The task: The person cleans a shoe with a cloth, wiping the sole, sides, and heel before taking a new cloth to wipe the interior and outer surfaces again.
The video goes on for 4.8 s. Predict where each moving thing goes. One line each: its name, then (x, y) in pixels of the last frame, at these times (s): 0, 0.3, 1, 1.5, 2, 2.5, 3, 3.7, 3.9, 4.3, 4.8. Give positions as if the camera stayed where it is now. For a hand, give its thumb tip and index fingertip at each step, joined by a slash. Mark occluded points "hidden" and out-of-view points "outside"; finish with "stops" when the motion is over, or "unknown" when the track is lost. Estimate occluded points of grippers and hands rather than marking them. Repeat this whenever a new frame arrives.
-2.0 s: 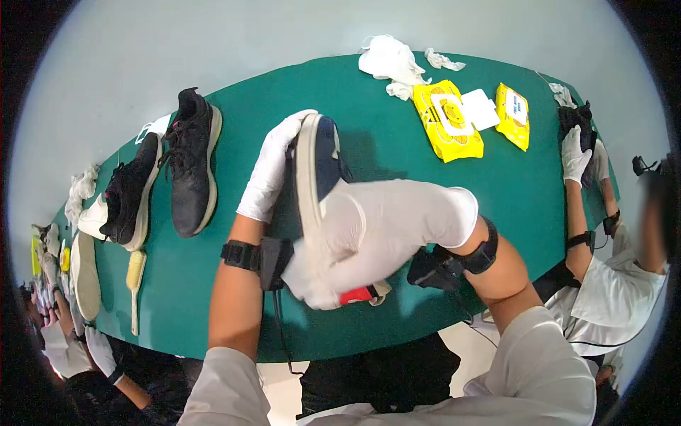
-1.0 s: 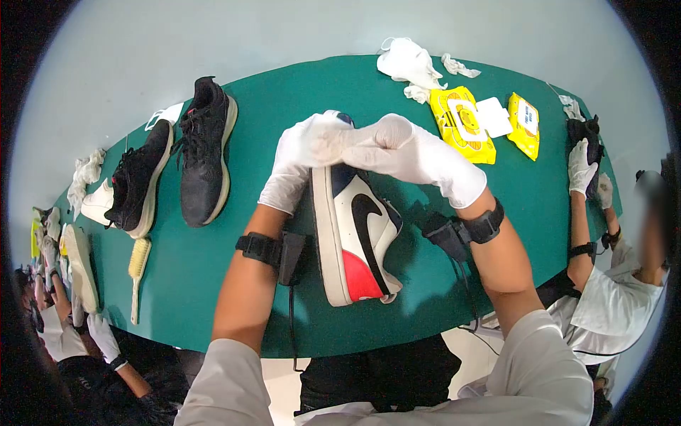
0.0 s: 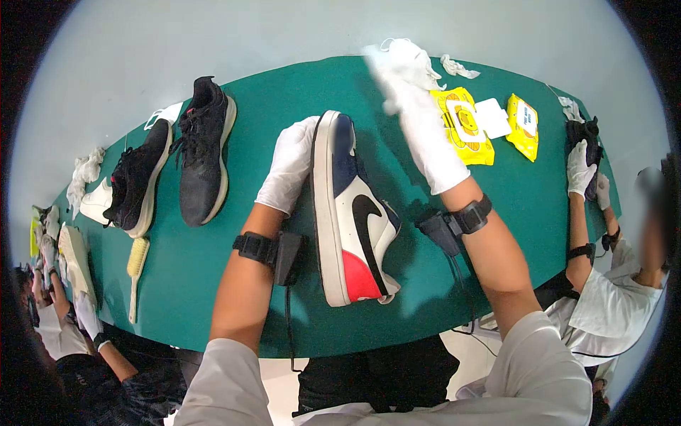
white, navy and red sneaker: (351, 215) (346, 215) (345, 195) (353, 214) (352, 215) (344, 196) (342, 194) (348, 213) (351, 214) (345, 226) (351, 216)
white wet wipe: (388, 75) (308, 153) (364, 320) (338, 95) (310, 153) (342, 313) (340, 313) (309, 118) (308, 145) (384, 184) (382, 92)
left hand: (317, 118)/(332, 122) (335, 147)/(334, 123) (316, 119)/(328, 123) (316, 123)/(323, 126) (316, 125)/(328, 126) (318, 122)/(328, 124) (316, 119)/(327, 123) (313, 120)/(322, 118) (329, 138)/(328, 124) (313, 118)/(324, 121) (316, 123)/(325, 120)
right hand: (388, 81)/(375, 70) (343, 153)/(337, 161) (362, 305)/(377, 312) (397, 83)/(385, 75) (353, 157)/(346, 153) (354, 302)/(374, 305) (349, 304)/(363, 305) (336, 132)/(320, 118) (341, 150)/(326, 143) (360, 128)/(364, 145) (412, 74)/(391, 66)

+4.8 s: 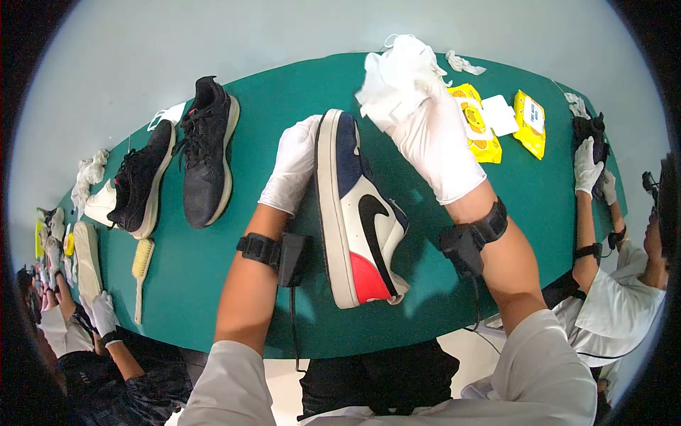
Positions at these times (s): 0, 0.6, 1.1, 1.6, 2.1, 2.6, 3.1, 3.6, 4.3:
white wet wipe: (387, 89) (396, 62) (320, 121) (343, 109) (363, 131) (368, 148) (365, 130) (365, 145) (366, 132)
right hand: (418, 71)/(396, 63) (417, 67)/(404, 52) (336, 140)/(319, 128) (357, 117)/(341, 119) (360, 117)/(342, 120) (364, 113)/(356, 129) (372, 110)/(350, 115) (362, 115)/(353, 134) (367, 114)/(347, 116)

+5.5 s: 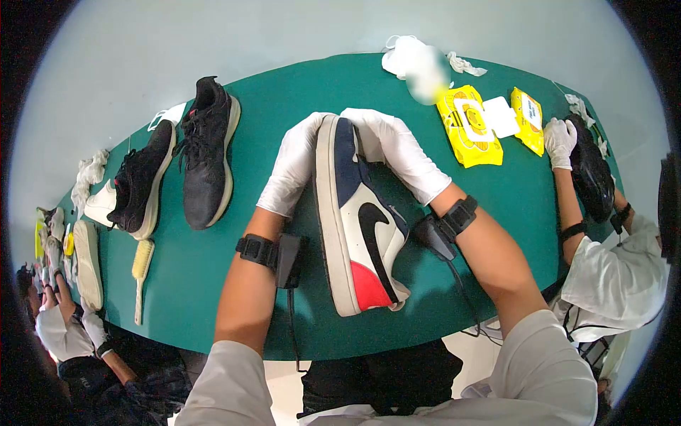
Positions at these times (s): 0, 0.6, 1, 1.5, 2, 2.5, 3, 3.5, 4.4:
white wet wipe: (365, 141) (367, 140) (364, 136) (315, 138) (353, 168) (323, 152) (408, 90) (348, 113) (369, 137)
right hand: (362, 116)/(345, 118) (363, 115)/(345, 119) (358, 124)/(340, 117) (362, 138)/(339, 145) (389, 107)/(368, 102) (348, 141)/(334, 156) (424, 76)/(406, 64) (404, 80)/(374, 78) (390, 85)/(378, 107)

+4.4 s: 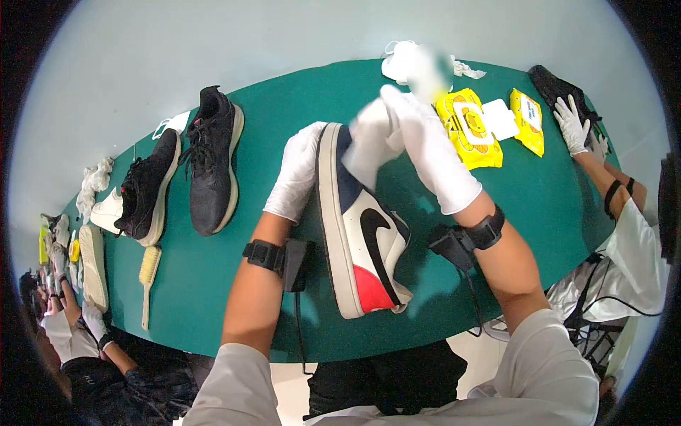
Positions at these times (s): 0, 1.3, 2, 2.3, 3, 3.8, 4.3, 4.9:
white, navy and red sneaker: (360, 226) (355, 241) (357, 227) (358, 236) (349, 212) (355, 227) (344, 195) (357, 225)
white wet wipe: (369, 144) (373, 205) (326, 147) (328, 188) (357, 306) (335, 124) (347, 244) (384, 61)
left hand: (323, 127)/(337, 132) (326, 129)/(334, 130) (335, 136)/(336, 131) (324, 135)/(330, 129) (323, 126)/(336, 130) stops
right hand: (389, 93)/(378, 114) (388, 143)/(365, 148) (340, 171)/(316, 151) (358, 204)/(350, 196) (381, 300)/(398, 297) (347, 132)/(347, 141) (381, 247)/(386, 246) (426, 70)/(409, 60)

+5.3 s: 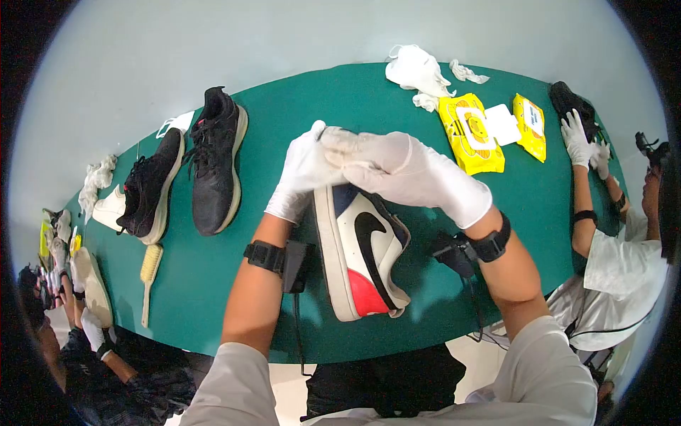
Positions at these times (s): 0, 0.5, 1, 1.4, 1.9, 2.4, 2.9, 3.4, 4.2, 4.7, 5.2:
white, navy and red sneaker: (355, 229) (357, 224) (359, 228) (361, 240) (357, 221) (360, 229) (362, 233) (353, 221) (357, 231) (347, 186) (355, 225)
white wet wipe: (321, 162) (370, 373) (368, 67) (323, 213) (372, 371) (324, 122) (326, 194) (389, 308) (334, 129) (350, 243) (387, 312)
left hand: (339, 143)/(328, 128) (322, 124)/(333, 139) (324, 127)/(337, 137) (331, 140)/(328, 134) (325, 132)/(334, 131) (330, 131)/(340, 129) (328, 141)/(330, 132) (329, 138)/(332, 131) (326, 133)/(340, 135) (328, 136)/(330, 128) (326, 134)/(329, 128)
right hand: (348, 171)/(330, 149) (397, 359)/(407, 345) (389, 96)/(372, 82) (351, 215)/(321, 210) (373, 355)/(372, 356) (345, 144)/(336, 133) (360, 193)/(364, 193) (399, 301)/(393, 308) (351, 155)/(343, 147) (395, 256)/(391, 258) (404, 301)/(407, 296)

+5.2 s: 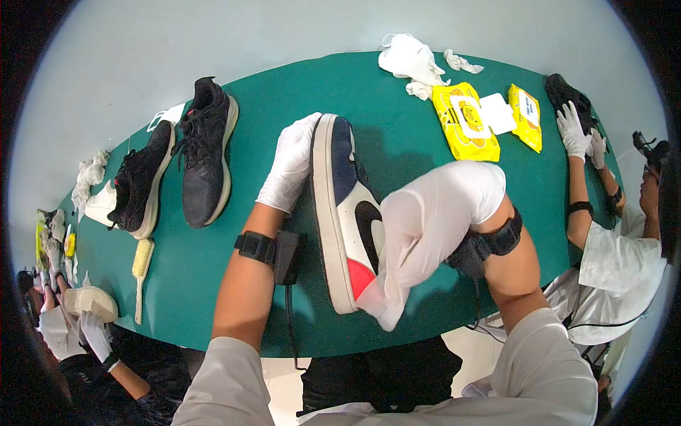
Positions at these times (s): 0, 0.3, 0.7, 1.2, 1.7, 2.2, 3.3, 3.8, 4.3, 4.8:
white, navy and red sneaker: (348, 215) (350, 214) (354, 218) (355, 219) (348, 214) (357, 217) (354, 220) (334, 190) (354, 223) (348, 221)
white wet wipe: (381, 304) (392, 347) (399, 62) (320, 143) (377, 275) (346, 118) (417, 32) (326, 249) (344, 90) (348, 132)
left hand: (317, 122)/(321, 116) (315, 118)/(324, 118) (314, 115)/(327, 121) (327, 125)/(331, 122) (316, 115)/(328, 118) (315, 114)/(328, 120) (318, 116)/(341, 118) (316, 118)/(338, 120) (310, 112)/(334, 124) (318, 116)/(330, 119)
right hand: (399, 291)/(401, 286) (393, 325)/(414, 313) (430, 48)/(409, 42) (345, 161)/(337, 157) (430, 174)/(419, 157) (349, 119)/(337, 108) (422, 52)/(407, 37) (353, 260)/(354, 264) (435, 52)/(403, 48) (342, 121)/(334, 124)

